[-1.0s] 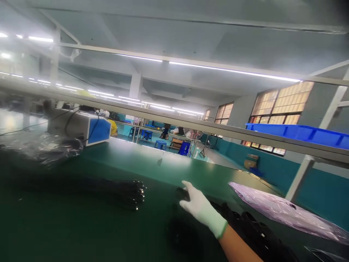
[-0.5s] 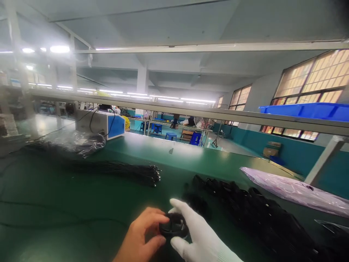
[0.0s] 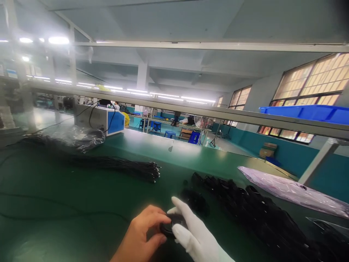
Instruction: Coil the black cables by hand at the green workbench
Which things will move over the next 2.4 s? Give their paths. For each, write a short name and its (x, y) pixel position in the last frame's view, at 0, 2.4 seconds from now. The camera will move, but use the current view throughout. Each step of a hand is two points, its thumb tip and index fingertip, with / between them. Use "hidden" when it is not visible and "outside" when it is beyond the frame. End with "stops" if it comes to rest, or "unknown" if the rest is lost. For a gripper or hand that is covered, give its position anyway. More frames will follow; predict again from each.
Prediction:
left hand: (160, 237)/(172, 225) (161, 232)/(168, 238)
right hand: (177, 225)/(173, 201) (173, 257)/outside

